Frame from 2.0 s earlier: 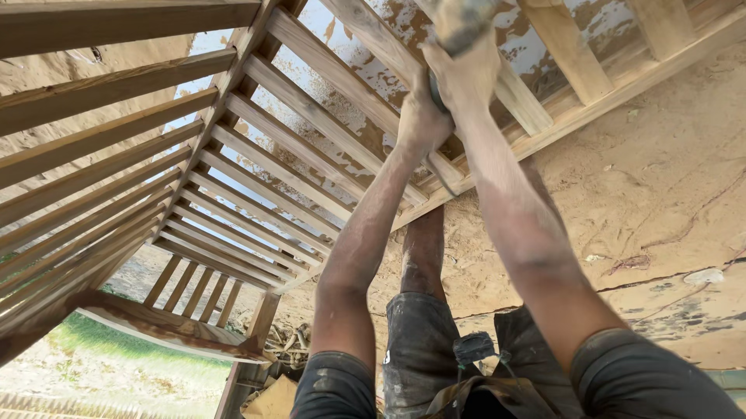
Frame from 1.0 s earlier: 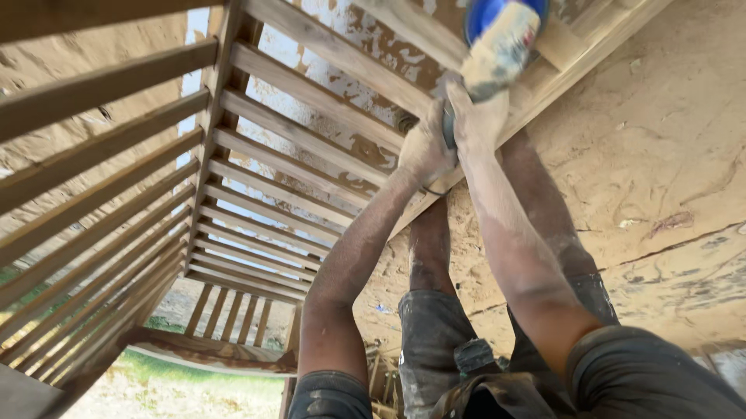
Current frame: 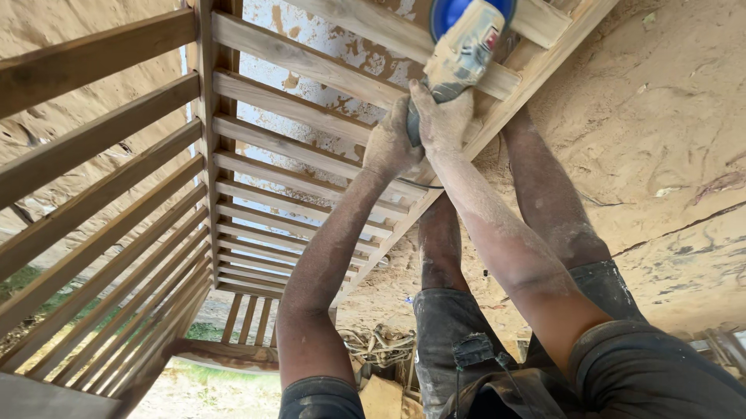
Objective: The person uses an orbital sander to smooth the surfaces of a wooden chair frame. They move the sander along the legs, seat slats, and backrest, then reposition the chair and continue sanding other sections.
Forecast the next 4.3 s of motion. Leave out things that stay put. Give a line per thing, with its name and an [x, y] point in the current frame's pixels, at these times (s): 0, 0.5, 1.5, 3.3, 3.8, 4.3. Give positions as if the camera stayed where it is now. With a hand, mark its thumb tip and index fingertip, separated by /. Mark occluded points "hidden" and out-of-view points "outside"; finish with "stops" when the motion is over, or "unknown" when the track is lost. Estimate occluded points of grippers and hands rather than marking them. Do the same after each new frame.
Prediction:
power sander with blue disc: [457, 61] [487, 82] outside outside outside outside
left hand: [423, 138]/[408, 93] [440, 152]/[429, 108] [519, 87]/[508, 25] outside [393, 33]/outside [389, 18]/outside
right hand: [413, 87]/[446, 75] [440, 102]/[467, 94] [534, 12]/outside unknown

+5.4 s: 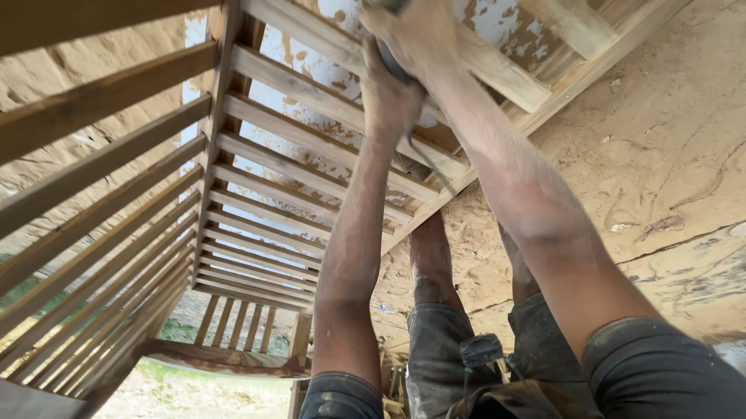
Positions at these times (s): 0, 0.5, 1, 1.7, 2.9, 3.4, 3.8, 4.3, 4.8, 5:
power sander with blue disc: [393, 14] [488, 53] [534, 84] [470, 60] outside outside outside outside outside outside
left hand: [425, 73]/[388, 38] [483, 142]/[455, 102] [480, 149]/[475, 101] [466, 134]/[441, 90] outside outside outside [461, 59]/outside outside [513, 68]/[491, 7]
right hand: [385, 34]/[414, 5] [457, 88]/[490, 64] [490, 96]/[508, 88] [440, 86]/[473, 65] unknown

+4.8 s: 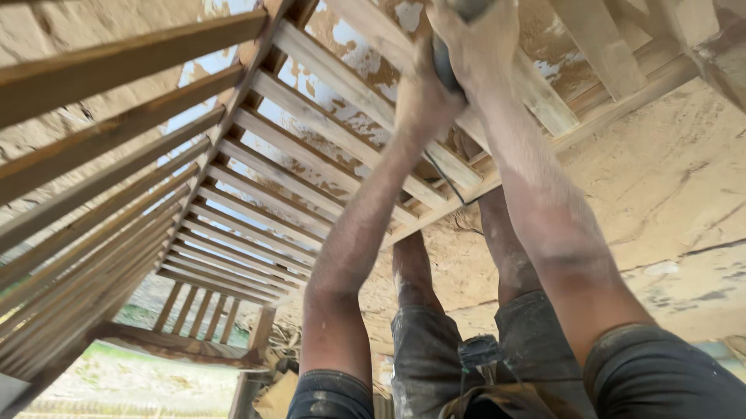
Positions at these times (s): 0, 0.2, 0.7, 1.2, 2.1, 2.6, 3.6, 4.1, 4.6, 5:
power sander with blue disc: [460, 14] [537, 65] [452, 35] [538, 96] [570, 121] [502, 74] outside [592, 46] outside outside
left hand: [467, 82]/[430, 26] [492, 141]/[482, 91] [476, 104]/[441, 64] [483, 153]/[478, 119] [507, 177]/[510, 130] [493, 155]/[472, 114] [532, 25]/outside [581, 137]/[539, 99] [524, 68]/[472, 23] [557, 77]/[504, 31]

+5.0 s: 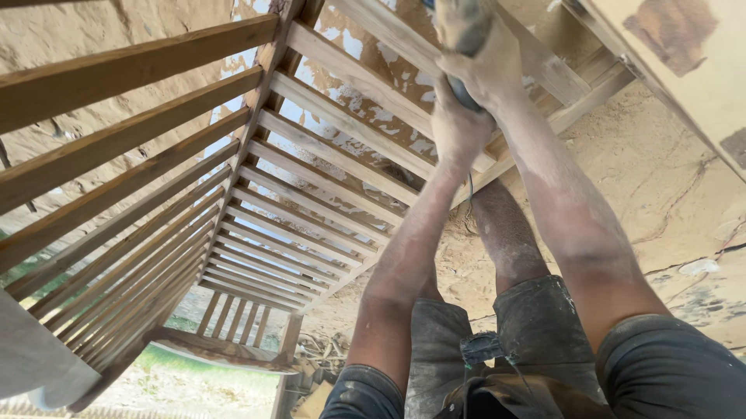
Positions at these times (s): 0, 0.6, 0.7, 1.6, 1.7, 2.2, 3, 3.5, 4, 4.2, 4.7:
power sander with blue disc: [464, 29] [505, 121] [473, 130] [408, 323] [408, 366] [645, 379] outside hidden hidden hidden hidden
left hand: [493, 99]/[445, 66] [504, 193]/[467, 164] [490, 202]/[448, 176] [472, 339]/[467, 310] [478, 350]/[470, 325] [570, 382]/[561, 367] outside unknown
right hand: [442, 62]/[467, 20] [474, 160]/[498, 136] [448, 172]/[469, 149] [424, 364]/[417, 325] [446, 387]/[441, 340] outside outside outside unknown

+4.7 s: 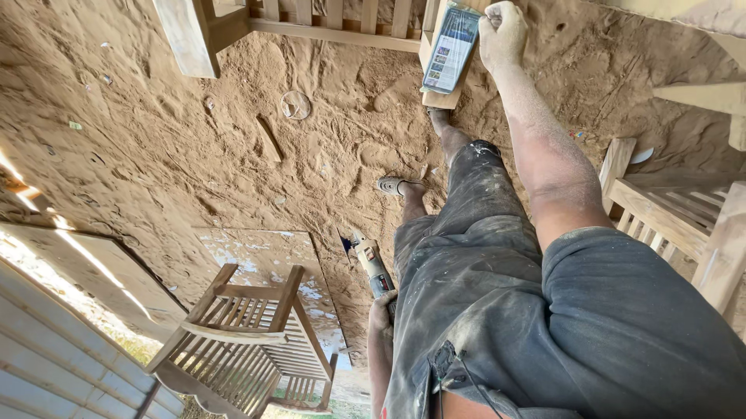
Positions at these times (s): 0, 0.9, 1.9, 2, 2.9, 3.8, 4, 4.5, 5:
power sander with blue disc: [374, 269] [376, 277] [366, 299] [365, 311] [263, 411] outside outside outside [180, 388]
left hand: [395, 291]/[399, 288] [399, 299]/[404, 296] [381, 299]/[386, 299] [378, 311]/[383, 311] [288, 409]/[289, 393] [284, 326]/[290, 317] [253, 359]/[259, 356] [140, 414]/[165, 402] [147, 379]/[173, 368]
right hand: [479, 4]/outside [476, 15]/[481, 11] [432, 196]/[446, 178] [404, 215]/[416, 196] [266, 415]/[275, 402] outside outside outside [168, 404]/[184, 387]

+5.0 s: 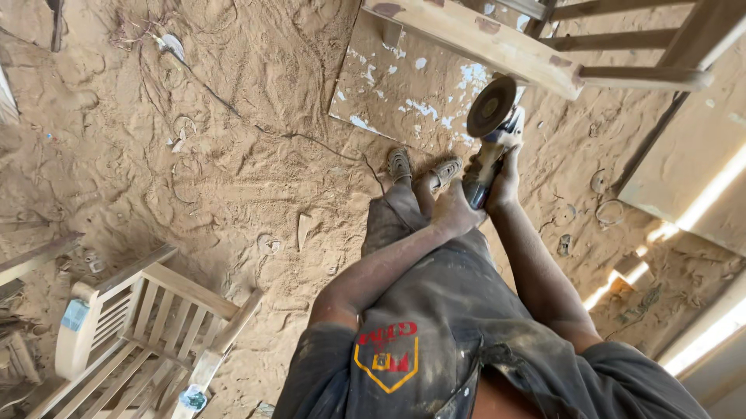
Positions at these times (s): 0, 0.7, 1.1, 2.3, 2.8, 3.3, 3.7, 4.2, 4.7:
power sander with blue disc: [492, 142] [431, 131] [444, 93] [490, 113] [494, 120] [434, 118] [427, 126] [415, 51] [377, 14]
left hand: [487, 212]/[462, 185] [415, 268]/[394, 243] [421, 273]/[393, 248] [418, 269]/[394, 240] [416, 271]/[398, 241] [418, 265]/[401, 238] [417, 212]/[396, 207] [441, 112]/[422, 105] [421, 48]/[395, 54]
right hand: [525, 139]/[477, 145] [430, 152]/[441, 134] [433, 102]/[446, 83] [481, 126]/[495, 111] [483, 129]/[498, 119] [427, 133]/[434, 120] [421, 141]/[426, 129] [392, 73]/[394, 70] [356, 29]/[362, 23]

